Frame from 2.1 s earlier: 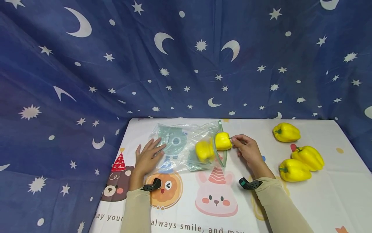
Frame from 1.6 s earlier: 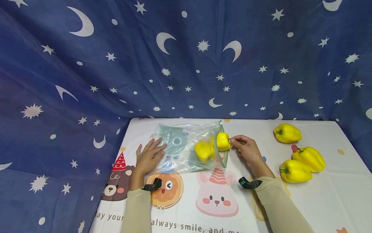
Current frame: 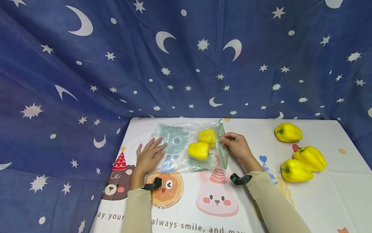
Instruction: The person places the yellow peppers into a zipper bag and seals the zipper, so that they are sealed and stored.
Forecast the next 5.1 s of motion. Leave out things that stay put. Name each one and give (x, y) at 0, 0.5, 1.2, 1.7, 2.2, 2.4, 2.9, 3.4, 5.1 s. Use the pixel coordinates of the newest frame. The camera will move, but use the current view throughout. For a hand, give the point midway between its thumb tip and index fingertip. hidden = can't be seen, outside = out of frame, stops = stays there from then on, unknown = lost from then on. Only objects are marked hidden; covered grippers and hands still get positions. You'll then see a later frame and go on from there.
yellow bell pepper: (296, 171) (296, 171) (296, 171) (296, 171) (296, 171) (296, 171) (295, 173) (293, 176) (258, 152)
right hand: (219, 138) (223, 138) (238, 141) (259, 147) (273, 161) (278, 163) (285, 165) (276, 168) (257, 140)

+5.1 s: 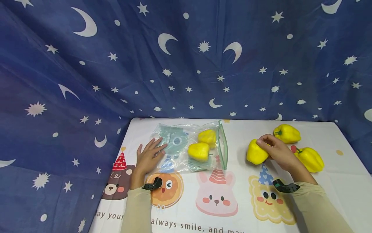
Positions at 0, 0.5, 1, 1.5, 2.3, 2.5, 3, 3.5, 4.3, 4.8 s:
yellow bell pepper: (257, 151) (250, 149) (248, 148) (241, 147) (228, 150) (226, 152) (225, 152) (224, 152) (219, 153) (214, 155)
right hand: (257, 141) (251, 139) (248, 137) (243, 138) (230, 142) (228, 144) (231, 144) (232, 146) (226, 148) (222, 150)

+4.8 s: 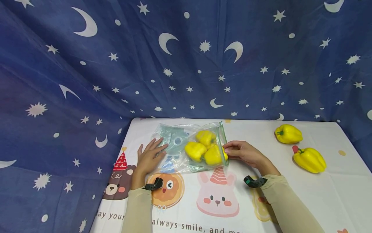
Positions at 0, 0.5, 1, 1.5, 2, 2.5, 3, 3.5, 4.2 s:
yellow bell pepper: (215, 155) (211, 156) (210, 156) (208, 157) stops
yellow bell pepper: (195, 151) (193, 150) (191, 150) (189, 150) stops
right hand: (223, 150) (220, 151) (217, 152) (216, 154) (214, 155) (216, 155) (223, 153) (241, 149) (282, 144)

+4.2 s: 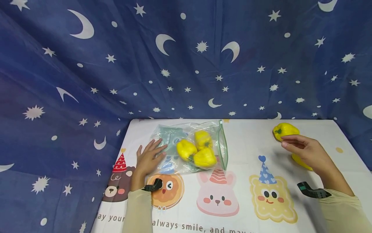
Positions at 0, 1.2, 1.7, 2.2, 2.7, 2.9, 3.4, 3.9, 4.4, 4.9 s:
yellow bell pepper: (302, 162) (306, 158) (306, 159) (307, 160) (294, 157) (288, 156) (279, 153) (271, 150) (262, 149) (253, 148)
right hand: (280, 142) (305, 149) (304, 149) (306, 150) (297, 148) (290, 147) (280, 141) (274, 139) (267, 142) (256, 141)

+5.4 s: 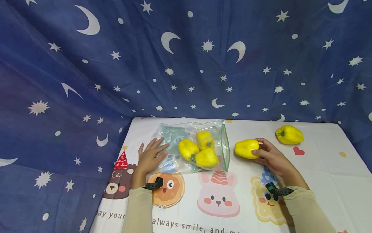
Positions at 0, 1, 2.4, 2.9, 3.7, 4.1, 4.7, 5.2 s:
yellow bell pepper: (205, 139) (205, 139) (205, 139) (205, 139) (205, 139) (205, 139) (205, 139) (193, 136)
yellow bell pepper: (248, 149) (233, 146) (222, 146) (220, 146) (219, 145) (218, 145) (216, 143) (212, 141)
right hand: (250, 145) (235, 142) (231, 144) (229, 145) (228, 144) (228, 143) (225, 141) (222, 139)

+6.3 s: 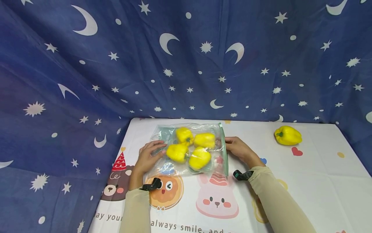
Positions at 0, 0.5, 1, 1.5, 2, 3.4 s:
right hand: (216, 143) (219, 142) (232, 139) (252, 133) (273, 133) (281, 132)

